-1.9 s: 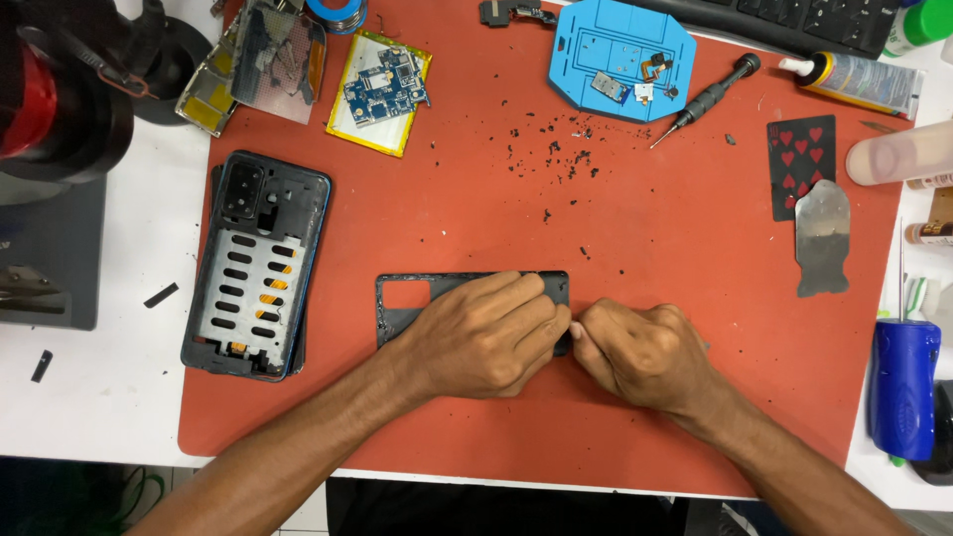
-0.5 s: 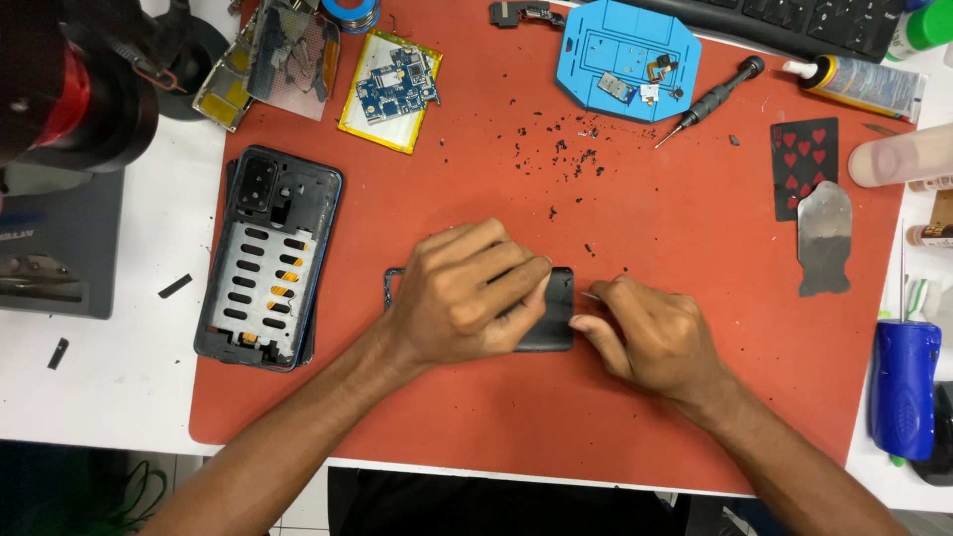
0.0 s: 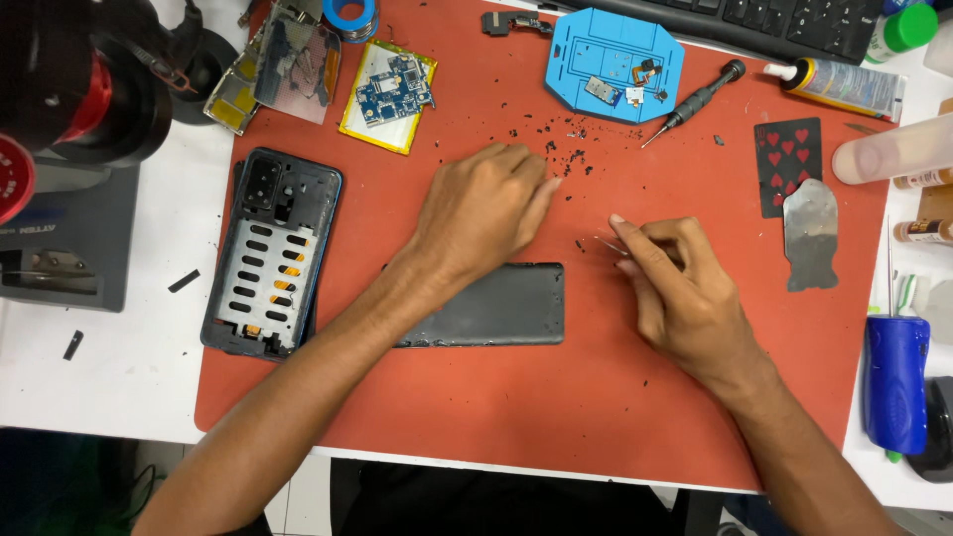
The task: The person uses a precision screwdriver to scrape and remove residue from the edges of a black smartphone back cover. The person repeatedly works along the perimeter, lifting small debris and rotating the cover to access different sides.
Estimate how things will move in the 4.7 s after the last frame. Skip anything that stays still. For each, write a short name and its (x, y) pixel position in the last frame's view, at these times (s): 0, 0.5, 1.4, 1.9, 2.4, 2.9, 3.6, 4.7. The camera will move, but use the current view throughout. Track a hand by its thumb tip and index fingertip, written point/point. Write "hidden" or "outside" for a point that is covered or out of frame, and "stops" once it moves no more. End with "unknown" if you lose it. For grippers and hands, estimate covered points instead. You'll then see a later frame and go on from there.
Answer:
metal tweezers: (667, 270) (651, 274) (643, 276) (637, 280) (662, 255) (650, 191) (648, 249) (627, 315)
left hand: (546, 180)/(534, 182) (509, 208)/(522, 205) (537, 368)/(551, 270) (535, 362)/(539, 278) (550, 360)/(543, 280) (550, 333)/(544, 279) (527, 375)/(524, 280) (525, 372)/(515, 305)
right hand: (629, 253)/(620, 224) (601, 271)/(599, 276) (604, 274)/(584, 292) (603, 281)/(589, 305) (622, 244)/(605, 254) (612, 172)/(584, 171) (606, 244)/(600, 231) (592, 300)/(587, 315)

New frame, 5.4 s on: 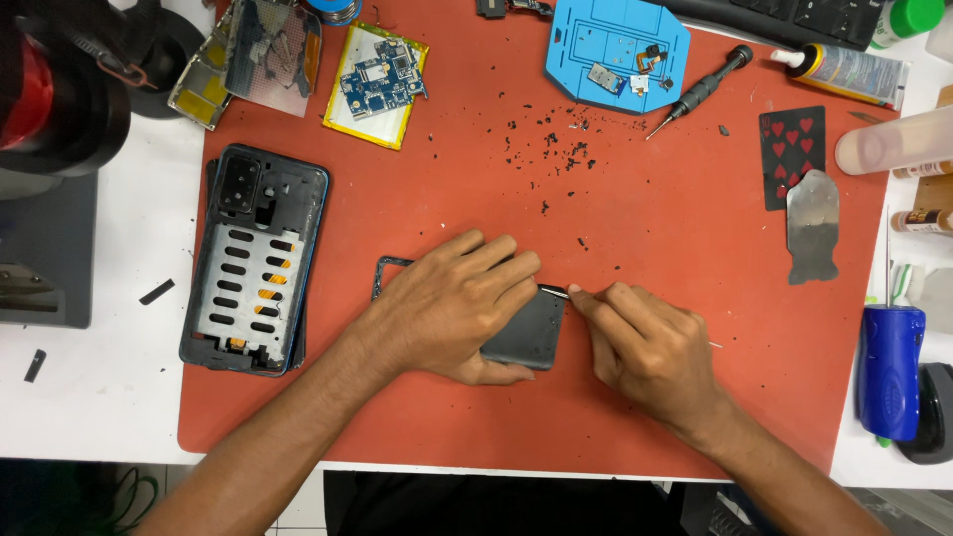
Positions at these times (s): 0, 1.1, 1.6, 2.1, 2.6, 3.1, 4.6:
metal tweezers: (628, 316) (642, 309) (652, 301) (656, 310) (665, 308) (658, 300) (617, 317)
left hand: (528, 375)/(530, 287) (539, 277)/(541, 270) (528, 283)/(548, 280) (576, 267)/(563, 274) (586, 248)/(588, 254) (555, 214)/(557, 181) (522, 380)/(510, 279)
right hand: (594, 295)/(581, 310) (600, 287)/(593, 281) (613, 283)/(608, 268) (625, 290)/(604, 279) (634, 282)/(609, 271) (612, 290)/(610, 275) (586, 299)/(587, 310)

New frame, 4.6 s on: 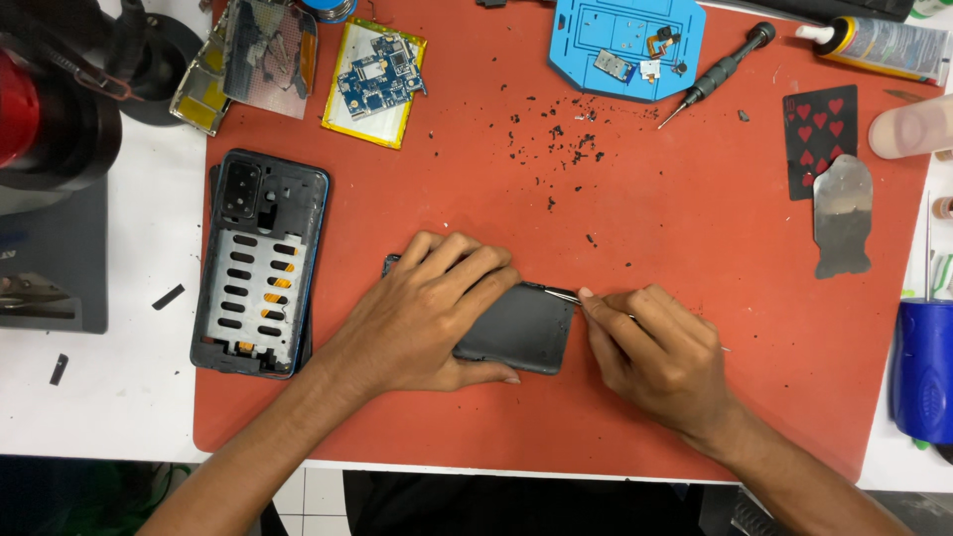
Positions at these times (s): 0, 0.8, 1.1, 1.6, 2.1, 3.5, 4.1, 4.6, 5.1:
black smartphone back cover: (475, 316) (473, 313) (473, 315) (471, 315) (486, 314) (516, 321) (516, 321) (520, 320) (511, 310)
metal tweezers: (625, 316) (625, 311) (629, 311) (639, 310) (667, 302) (694, 320) (693, 302) (680, 317) (668, 314)
left hand: (526, 380)/(513, 277) (529, 380)/(510, 274) (528, 378)/(510, 276) (518, 382)/(511, 277) (511, 386)/(535, 302) (593, 305)/(572, 304) (565, 158)/(551, 161) (568, 325)/(546, 248) (558, 376)/(556, 285)
right hand: (593, 297)/(594, 308) (598, 296)/(580, 291) (607, 303)/(579, 296) (610, 293)/(588, 292) (621, 290)/(624, 291) (625, 302)/(650, 324) (629, 282)/(637, 271) (641, 316)/(642, 290) (625, 310)/(624, 298)

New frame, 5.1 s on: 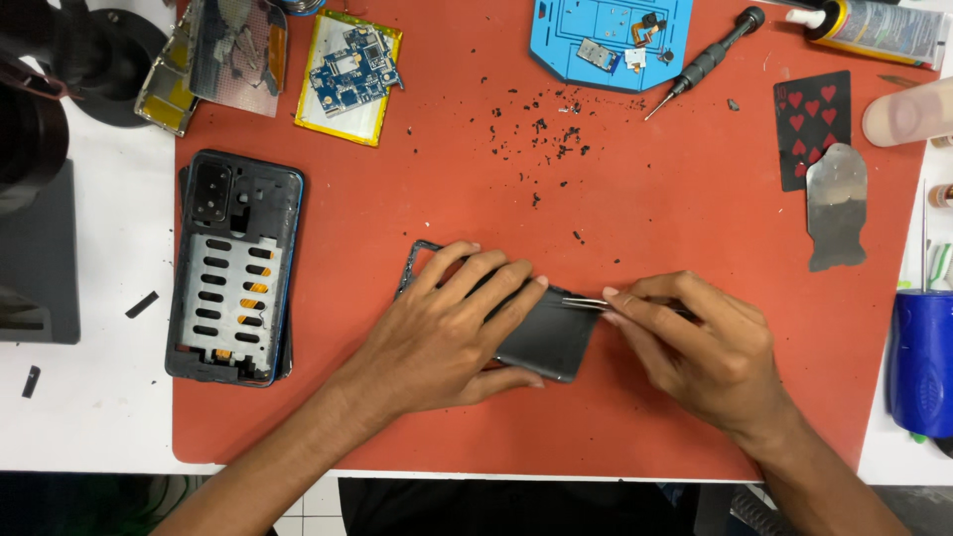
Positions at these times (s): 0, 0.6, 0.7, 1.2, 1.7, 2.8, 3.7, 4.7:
black smartphone back cover: (496, 311) (514, 276) stops
metal tweezers: (655, 313) (668, 267) (670, 262) (679, 267) (676, 271) (676, 272) (666, 263) (681, 248)
left hand: (544, 378)/(540, 285) (584, 337)/(548, 231) (585, 336)/(547, 231) (579, 337)/(549, 239) (583, 335)/(548, 235) (569, 342)/(556, 233) stops
right hand: (611, 309)/(610, 297) (623, 251)/(623, 251) (626, 247)/(624, 249) (626, 246)/(617, 245) (621, 251)/(616, 247) (619, 248)/(617, 248) (638, 251)/(609, 237) (656, 241)/(634, 237)

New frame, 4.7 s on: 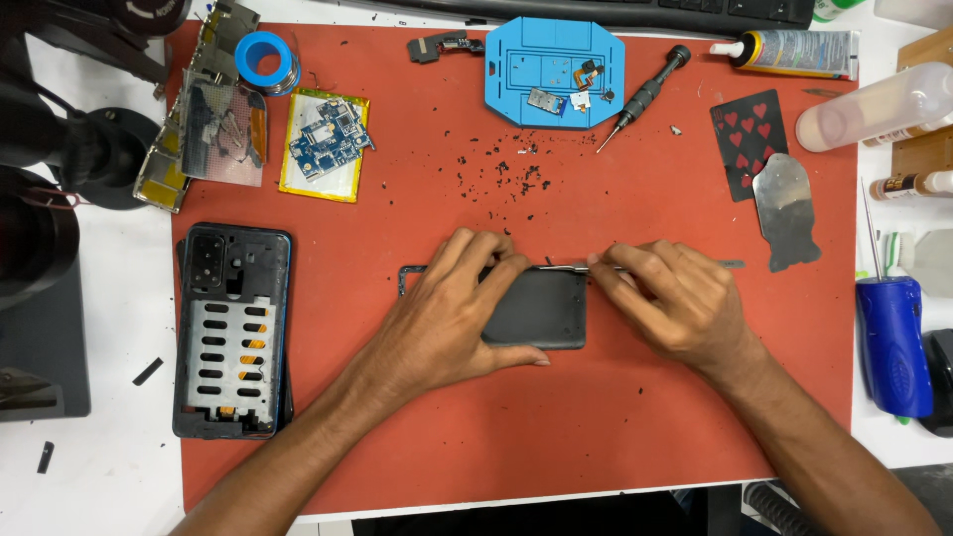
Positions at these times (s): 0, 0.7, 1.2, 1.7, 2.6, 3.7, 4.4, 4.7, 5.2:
metal tweezers: (640, 265) (636, 260) (623, 267) (630, 260) (631, 287) (619, 280) (625, 270) stops
right hand: (618, 261)/(597, 259) (594, 273)/(600, 244) (600, 261)/(586, 249) (595, 259)/(580, 249) (637, 275)/(581, 264) (623, 270)/(567, 264) (616, 264)/(578, 265) (600, 269)/(576, 257) (615, 262)/(582, 263)

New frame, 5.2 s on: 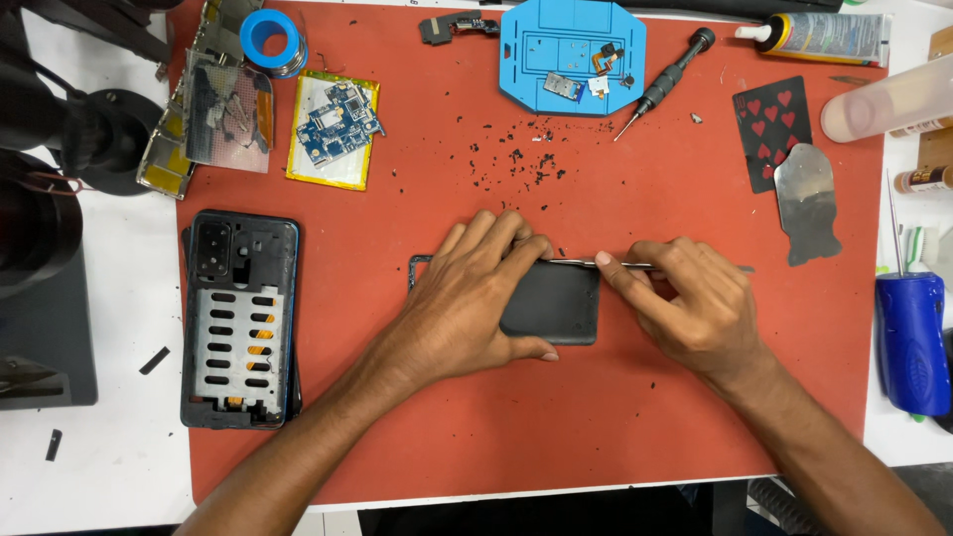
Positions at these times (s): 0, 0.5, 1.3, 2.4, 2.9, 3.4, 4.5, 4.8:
left hand: (557, 366)/(547, 262) (557, 367)/(546, 260) (561, 366)/(543, 242) (561, 366)/(545, 238) (561, 364)/(545, 240) (561, 365)/(544, 234) (561, 368)/(534, 258) (561, 369)/(534, 261)
right hand: (634, 254)/(599, 255) (621, 256)/(598, 259) (629, 245)/(630, 256) (637, 250)/(625, 253) (628, 248)/(621, 258) (614, 252)/(613, 247) (605, 260)/(598, 245) (609, 254)/(589, 250)

